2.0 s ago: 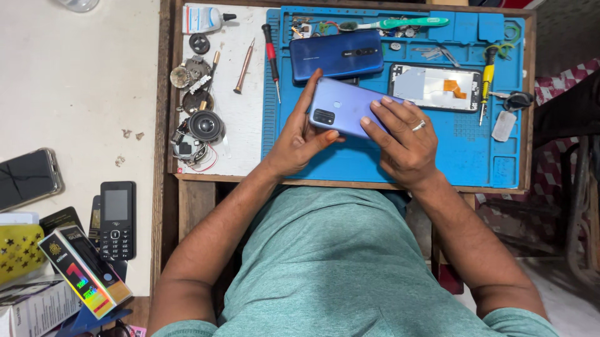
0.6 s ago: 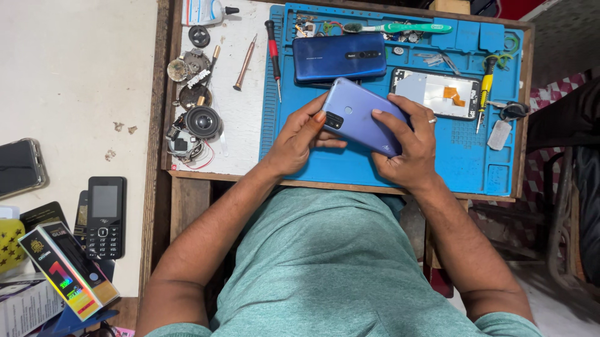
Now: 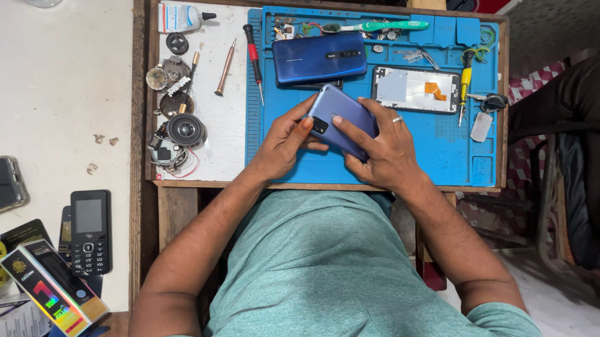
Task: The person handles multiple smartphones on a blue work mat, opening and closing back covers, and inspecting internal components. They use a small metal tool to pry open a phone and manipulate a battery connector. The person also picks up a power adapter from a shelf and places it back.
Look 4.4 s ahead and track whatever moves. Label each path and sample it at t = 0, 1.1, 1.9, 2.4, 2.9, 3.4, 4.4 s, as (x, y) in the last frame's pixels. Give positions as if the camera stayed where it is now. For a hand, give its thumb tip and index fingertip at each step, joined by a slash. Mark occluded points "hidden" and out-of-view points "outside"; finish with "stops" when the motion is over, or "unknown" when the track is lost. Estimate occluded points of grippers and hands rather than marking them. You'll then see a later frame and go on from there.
purple smartphone with red battery: (345, 124) (332, 130) (337, 132) (336, 130) (341, 121) (321, 132) (310, 141)
purple phone back cover with dark inside: (345, 124) (332, 130) (337, 132) (336, 130) (341, 121) (321, 132) (310, 141)
left hand: (310, 119)/(321, 92) (300, 111)/(317, 105) (300, 112)/(314, 104) (298, 113)/(311, 107) (304, 105)/(313, 91) (285, 112)/(290, 103) (279, 109)/(292, 113)
right hand: (348, 152)/(335, 119) (335, 165)/(334, 121) (426, 67)/(429, 51) (453, 80)/(459, 65) (352, 155)/(362, 106) (339, 162)/(345, 108) (328, 164)/(333, 114)

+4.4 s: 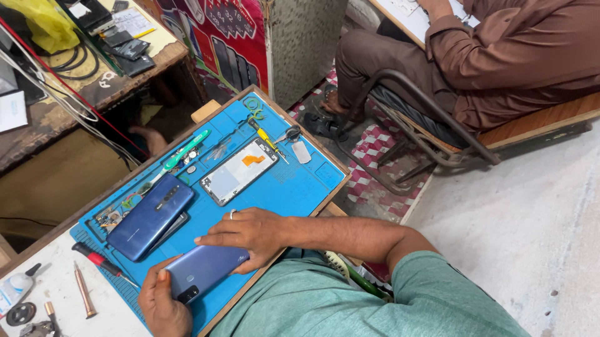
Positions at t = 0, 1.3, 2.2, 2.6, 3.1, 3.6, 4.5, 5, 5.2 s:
purple smartphone with red battery: (206, 269) (203, 270) (207, 252) (206, 253) (209, 247) (209, 243) (200, 240) (191, 239) (196, 243)
purple phone back cover with dark inside: (206, 269) (203, 270) (207, 252) (206, 253) (209, 247) (209, 243) (200, 240) (191, 239) (196, 243)
left hand: (162, 270)/(179, 259) (172, 269)/(180, 262) (199, 252)/(177, 236) (199, 253)/(176, 239) (212, 249)/(180, 231) (221, 257)/(171, 233) (207, 256)/(167, 235) (183, 250)/(146, 239) (185, 253)/(138, 243)
right hand: (234, 272)/(197, 242) (236, 278)/(194, 247) (231, 272)/(190, 237) (229, 276)/(190, 235) (232, 270)/(194, 229) (233, 260)/(201, 221) (229, 250)/(202, 227) (219, 235)/(207, 226) (222, 240)/(210, 230)

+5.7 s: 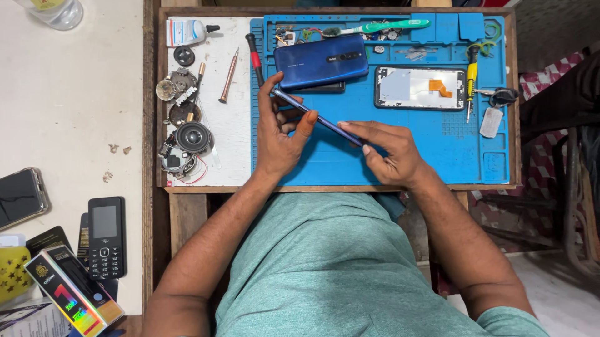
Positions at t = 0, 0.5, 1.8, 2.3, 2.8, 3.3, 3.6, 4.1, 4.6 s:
purple smartphone with red battery: (321, 119) (319, 115) (326, 115) (325, 117) (314, 125) (320, 131) (329, 132) (341, 150) (359, 148)
purple phone back cover with dark inside: (321, 119) (319, 116) (326, 115) (327, 114) (348, 93) (437, 56) (442, 72) (427, 72) (427, 72)
left hand: (315, 115)/(279, 76) (314, 114)/(278, 75) (309, 104)/(295, 76) (313, 109)/(299, 75) (302, 115)/(295, 70) (308, 113)/(300, 76) (320, 126)/(310, 80) (319, 172)/(318, 110) (292, 111)/(274, 76)
right hand: (363, 146)/(346, 126) (364, 146)/(346, 124) (369, 145)/(354, 123) (371, 146)/(354, 117) (392, 119)/(384, 90) (482, 88)/(473, 65) (496, 89)/(479, 75) (491, 83)/(495, 70) (502, 79)/(510, 67)

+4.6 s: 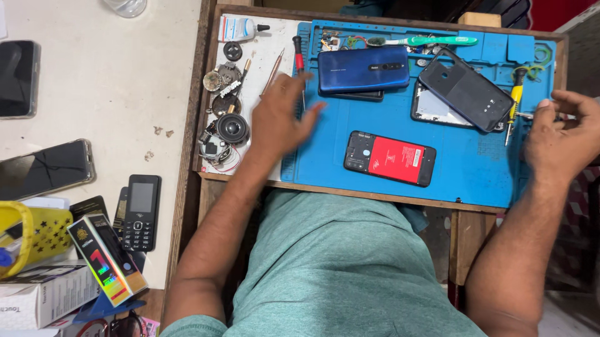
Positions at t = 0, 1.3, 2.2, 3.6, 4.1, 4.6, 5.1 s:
purple smartphone with red battery: (390, 158) (396, 157) (402, 152) (431, 220) stops
small copper-colored screwdriver: (273, 72) (430, 135) (446, 129) (441, 125) (436, 142) (437, 140) (433, 148)
wooden work tray with blue mat: (380, 110) (380, 110) (380, 110) (392, 124) (388, 147) (382, 137) (379, 146)
left hand: (329, 115)/(316, 80) (385, 167)/(396, 127) (368, 179)/(373, 134) (390, 207)/(367, 195) (391, 177)/(384, 155) (383, 47)/(345, 41) (364, 60)/(329, 48)
right hand: (546, 106)/(556, 95) (424, 136)/(430, 130) (437, 131)/(468, 116) (431, 131)/(458, 106) (426, 150)/(448, 122) (428, 147)/(449, 118) (424, 153)/(447, 128)

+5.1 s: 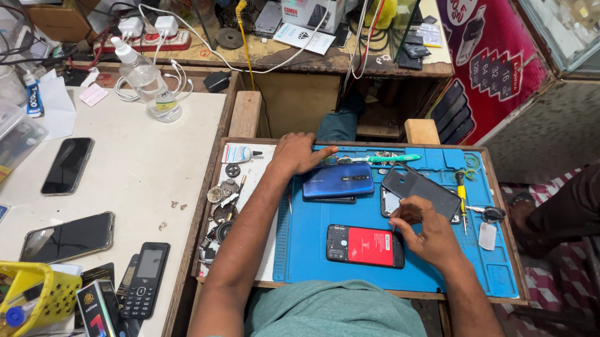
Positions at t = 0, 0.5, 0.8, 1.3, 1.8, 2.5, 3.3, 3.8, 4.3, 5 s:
purple smartphone with red battery: (366, 246) (366, 246) (364, 250) (358, 242) (356, 248) (357, 253) (363, 258) (361, 255) (359, 254) (350, 250)
small copper-colored screwdriver: (398, 216) (405, 211) (405, 209) (395, 199) (396, 202) (394, 204) (393, 204) stops
left hand: (337, 150)/(312, 142) (376, 261)/(387, 217) (377, 269)/(388, 228) (371, 255)/(379, 213) (373, 257)/(379, 214) stops
right hand: (393, 221)/(406, 199) (400, 216)/(416, 197) (400, 215)/(416, 196) (392, 206)/(405, 185) (391, 208)/(408, 189) (387, 211)/(403, 191) (386, 212)/(401, 191) (385, 213)/(400, 192) (387, 212)/(400, 192) (387, 215)/(397, 196)

